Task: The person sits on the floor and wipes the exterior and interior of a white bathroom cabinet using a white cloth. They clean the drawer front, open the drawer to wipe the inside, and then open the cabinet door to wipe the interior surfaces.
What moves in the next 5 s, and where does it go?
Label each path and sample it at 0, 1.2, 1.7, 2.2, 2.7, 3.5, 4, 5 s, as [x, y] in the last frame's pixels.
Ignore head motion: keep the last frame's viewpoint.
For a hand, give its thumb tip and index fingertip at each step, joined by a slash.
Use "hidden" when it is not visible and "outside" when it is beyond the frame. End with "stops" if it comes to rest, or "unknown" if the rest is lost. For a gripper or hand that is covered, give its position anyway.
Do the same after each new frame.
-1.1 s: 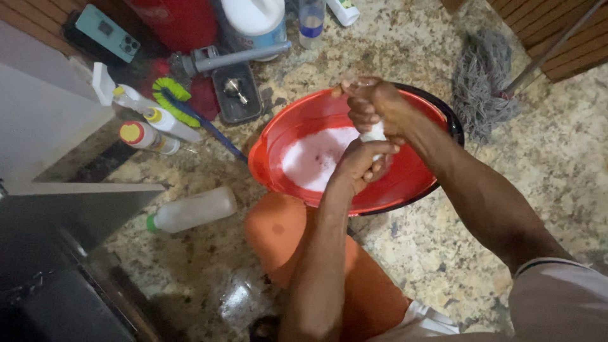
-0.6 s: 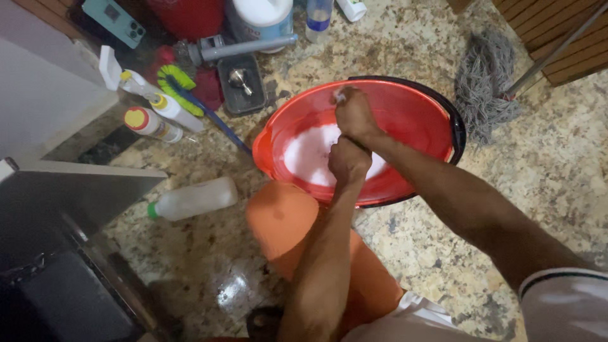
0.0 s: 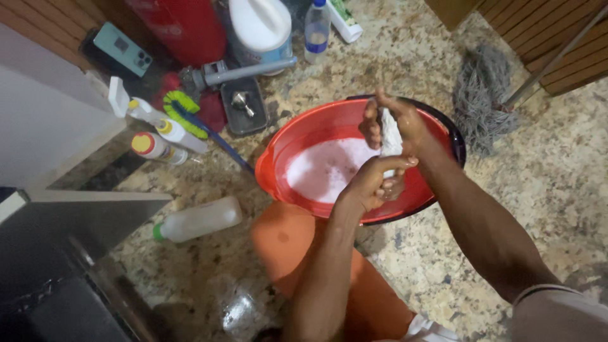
white cloth: [390, 141] [365, 150] [353, 150] [398, 145] [384, 148] [368, 143] [374, 170] hidden
left hand: [408, 160]/[398, 169] [379, 151]/[367, 160] [379, 158]/[361, 157] [418, 168]/[402, 176] [398, 156]/[390, 162] [393, 155]/[380, 153] [347, 190]/[334, 176] unknown
right hand: [383, 88]/[372, 115] [352, 116]/[342, 113] [346, 116]/[343, 110] [384, 87]/[365, 114] [360, 103]/[350, 107] [357, 99]/[354, 99] [340, 120]/[362, 131] unknown

